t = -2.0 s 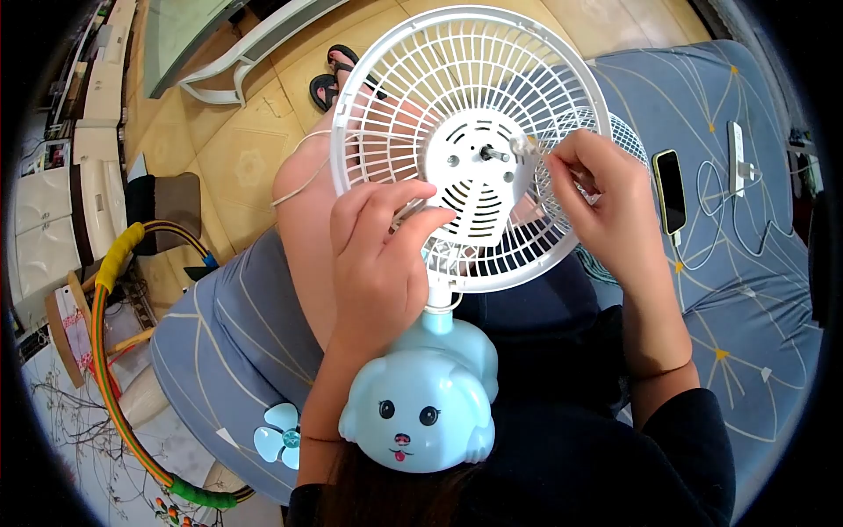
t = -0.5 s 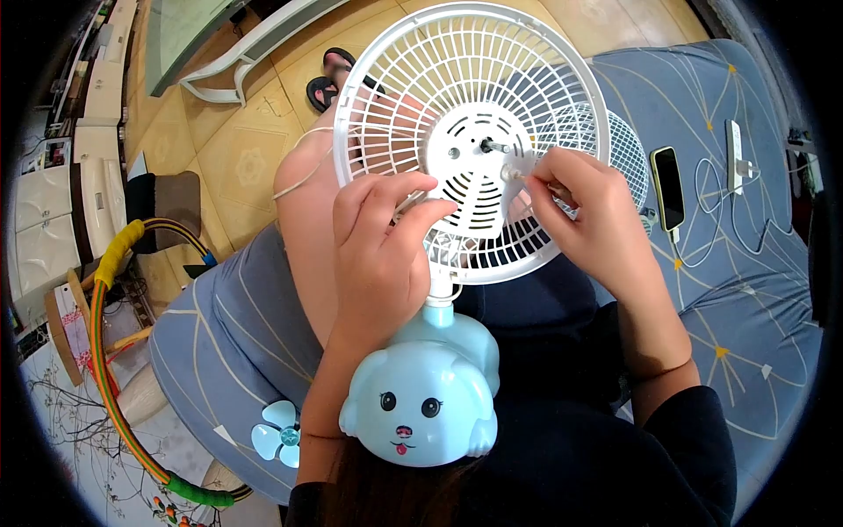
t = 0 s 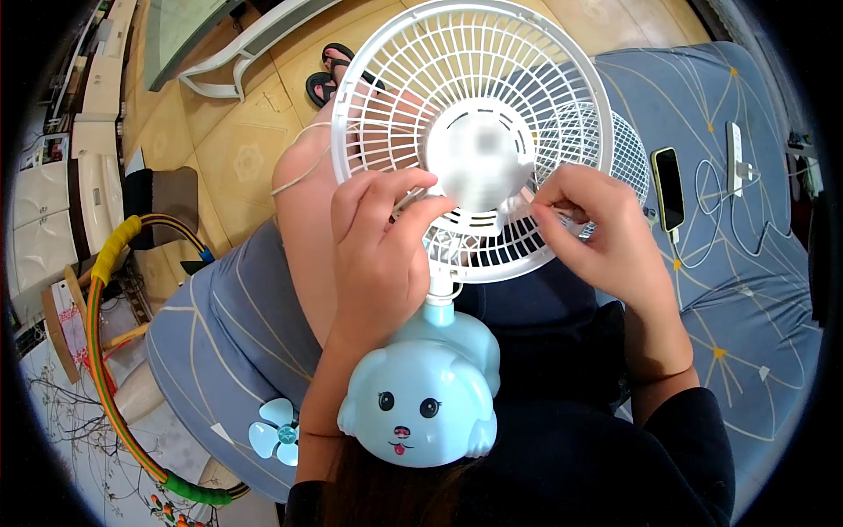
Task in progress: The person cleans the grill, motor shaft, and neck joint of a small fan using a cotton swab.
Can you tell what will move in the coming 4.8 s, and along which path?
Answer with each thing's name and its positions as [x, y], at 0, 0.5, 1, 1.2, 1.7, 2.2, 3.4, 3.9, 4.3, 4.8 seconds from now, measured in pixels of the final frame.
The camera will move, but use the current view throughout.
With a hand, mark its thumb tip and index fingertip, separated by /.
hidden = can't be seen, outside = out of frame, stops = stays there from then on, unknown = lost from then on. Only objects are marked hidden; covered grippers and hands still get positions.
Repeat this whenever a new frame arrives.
small white fan with blue dog-shaped base: [468, 209] [468, 209] [459, 208] [457, 206] [450, 204] [333, 212] [295, 206] [331, 250] [359, 257] [327, 275]
cotton swab: [529, 199] [497, 240] [516, 236] [572, 196] [651, 181] [702, 213] [622, 182] [572, 184] [534, 195] [489, 229]
right hand: [542, 216]/[548, 210] [507, 248]/[513, 239] [530, 246]/[531, 235] [580, 202]/[583, 206] [652, 186]/[655, 194] [703, 215]/[702, 223] [624, 184]/[627, 192] [577, 189]/[575, 193] [538, 197]/[533, 201] [490, 230]/[490, 230]

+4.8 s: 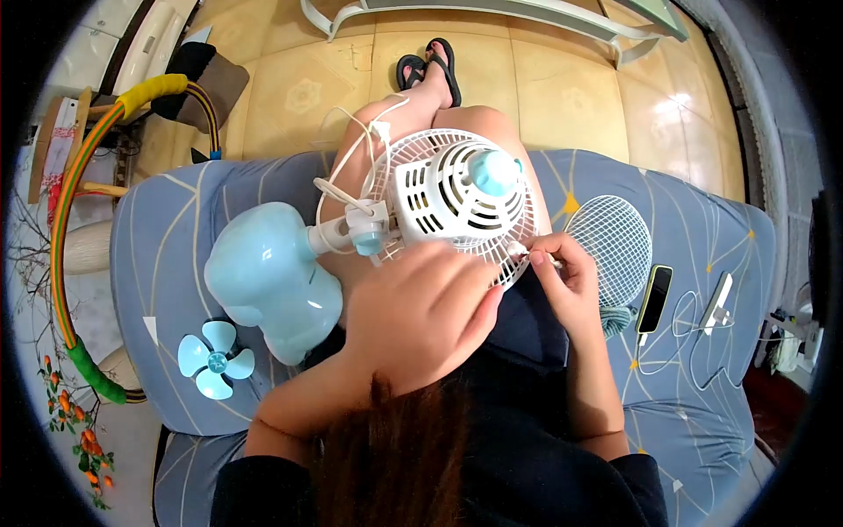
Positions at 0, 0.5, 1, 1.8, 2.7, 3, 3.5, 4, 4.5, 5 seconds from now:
small white fan with blue dog-shaped base: [415, 213] [426, 212] [429, 214] [430, 222] [435, 224] [433, 222] [434, 223] [433, 224] [422, 222] [424, 221]
cotton swab: [529, 253] [534, 253] [540, 189] [537, 186] [509, 195] [524, 208] [515, 209] [513, 202] [514, 192] [515, 193]
left hand: [485, 294]/[492, 257] [499, 209]/[486, 141] [483, 198]/[482, 141] [475, 209]/[478, 153] [476, 209]/[477, 152] [473, 208]/[476, 153] [473, 209]/[477, 154] [477, 212]/[479, 154] stops
right hand: [531, 254]/[530, 254] [536, 253]/[533, 254] [544, 195]/[546, 195] [538, 194]/[544, 197] [510, 212]/[519, 208] [532, 226]/[537, 223] [519, 226]/[522, 217] [514, 219]/[517, 210] [519, 208]/[521, 207] [519, 205]/[524, 206]

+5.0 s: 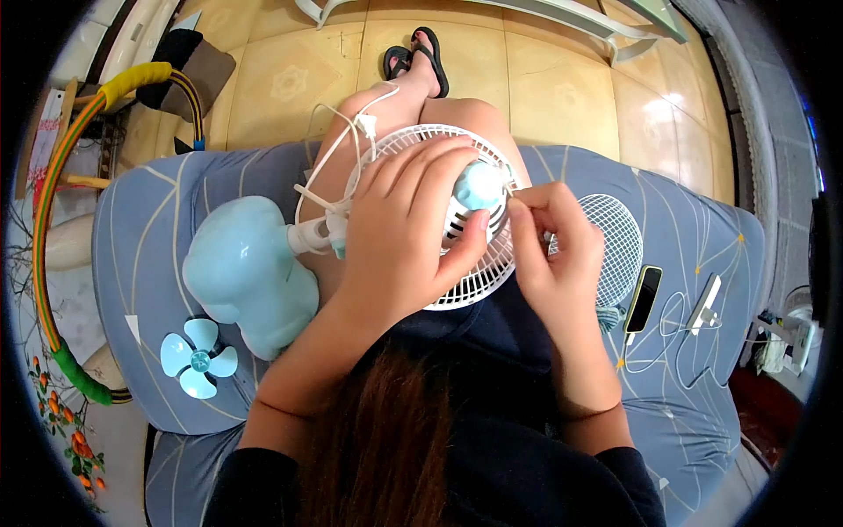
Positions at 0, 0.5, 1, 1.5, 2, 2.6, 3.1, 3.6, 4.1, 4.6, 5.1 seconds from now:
small white fan with blue dog-shaped base: [412, 221] [419, 219] [433, 222] [437, 222] [437, 216] [437, 222] [438, 223] [438, 222] [441, 222] [431, 222] [431, 219]
cotton swab: [510, 194] [543, 190] [572, 187] [597, 185] hidden hidden [507, 204] [515, 202] [518, 205] [527, 214] [520, 217]
left hand: [472, 213]/[471, 151] [468, 207]/[470, 148] stops
right hand: [514, 207]/[520, 209] [684, 265]/[684, 268] [662, 263]/[661, 265] [601, 194]/[600, 194] [660, 285]/[659, 289] [612, 228]/[612, 226] [507, 219]/[517, 215] [521, 214]/[524, 214] [525, 217]/[526, 215] [533, 225]/[534, 230] [518, 232]/[530, 232]

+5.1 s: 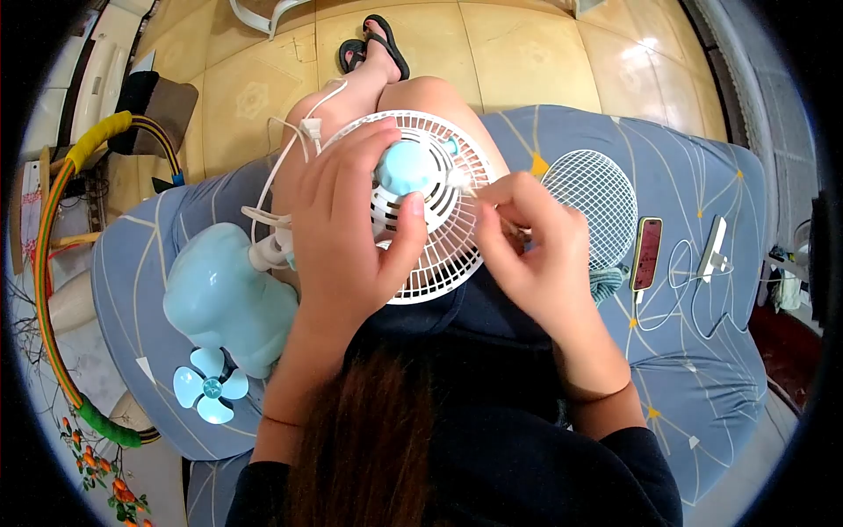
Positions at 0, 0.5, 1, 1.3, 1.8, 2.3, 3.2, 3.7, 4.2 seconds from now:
cotton swab: [474, 194] [456, 166] [459, 180] [469, 183] [459, 167] [460, 160] [458, 162] [484, 151] [480, 169]
right hand: [475, 211]/[488, 208] [462, 187]/[470, 179] [467, 208]/[472, 197] [481, 193]/[487, 196] [469, 182]/[470, 176] [473, 178]/[477, 170] [464, 180]/[468, 171] [495, 167]/[493, 157] [488, 182]/[491, 174]

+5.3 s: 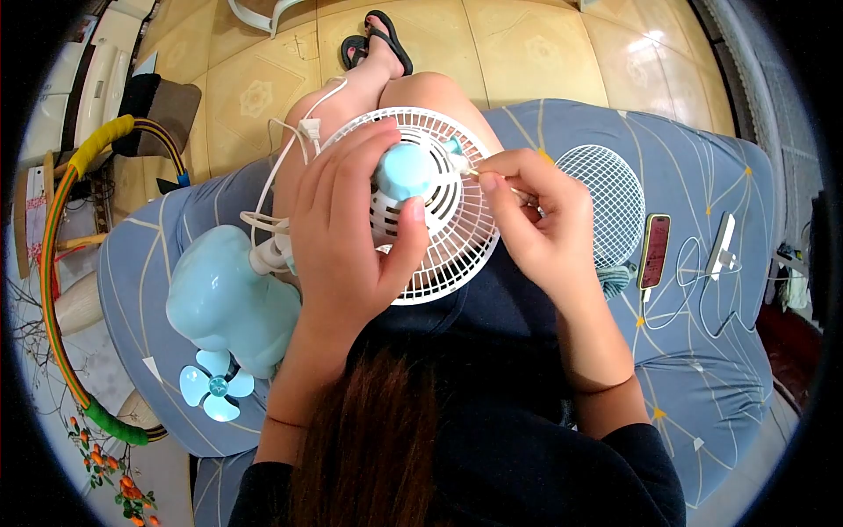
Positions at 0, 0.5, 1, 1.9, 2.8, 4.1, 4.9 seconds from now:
cotton swab: [474, 173] [476, 168] [482, 166] [460, 188] stops
left hand: [409, 198]/[394, 136] [407, 195]/[392, 133] [417, 188]/[406, 132] [425, 189]/[412, 164] [420, 186]/[410, 172] [416, 184]/[420, 169] [428, 190]/[422, 170]
right hand: [485, 180]/[484, 177] [487, 175]/[479, 178] [486, 176]/[478, 173] [465, 197]/[467, 186] [468, 183]/[451, 203] [470, 195]/[462, 203] [469, 193]/[461, 209]

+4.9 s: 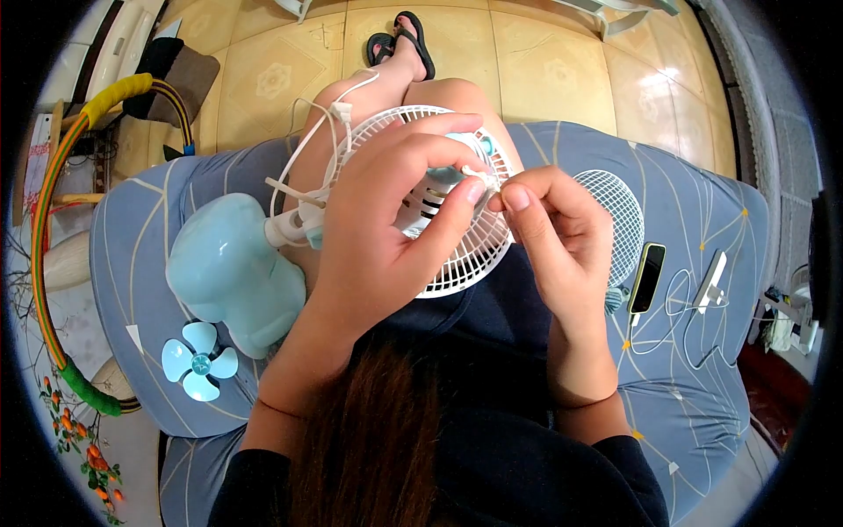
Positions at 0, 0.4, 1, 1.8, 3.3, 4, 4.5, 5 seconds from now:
small white fan with blue dog-shaped base: [398, 208] [398, 208] [398, 208] [389, 204] [381, 205] [369, 200] stops
cotton swab: [499, 191] [497, 187] [494, 192] [509, 204] [491, 220] [492, 208] [500, 196] [497, 198]
left hand: [470, 185]/[471, 164] [471, 183]/[470, 166] [464, 183]/[463, 173] [399, 207]/[443, 125] [394, 217]/[432, 126] [411, 215]/[415, 130] [356, 224]/[352, 144] [356, 238]/[328, 160]
right hand: [506, 194]/[495, 208] [500, 195]/[495, 194] [496, 194]/[492, 202] [514, 210]/[511, 213] [493, 227]/[494, 229] [492, 211]/[487, 214] [505, 195]/[494, 210] [501, 195]/[491, 211]

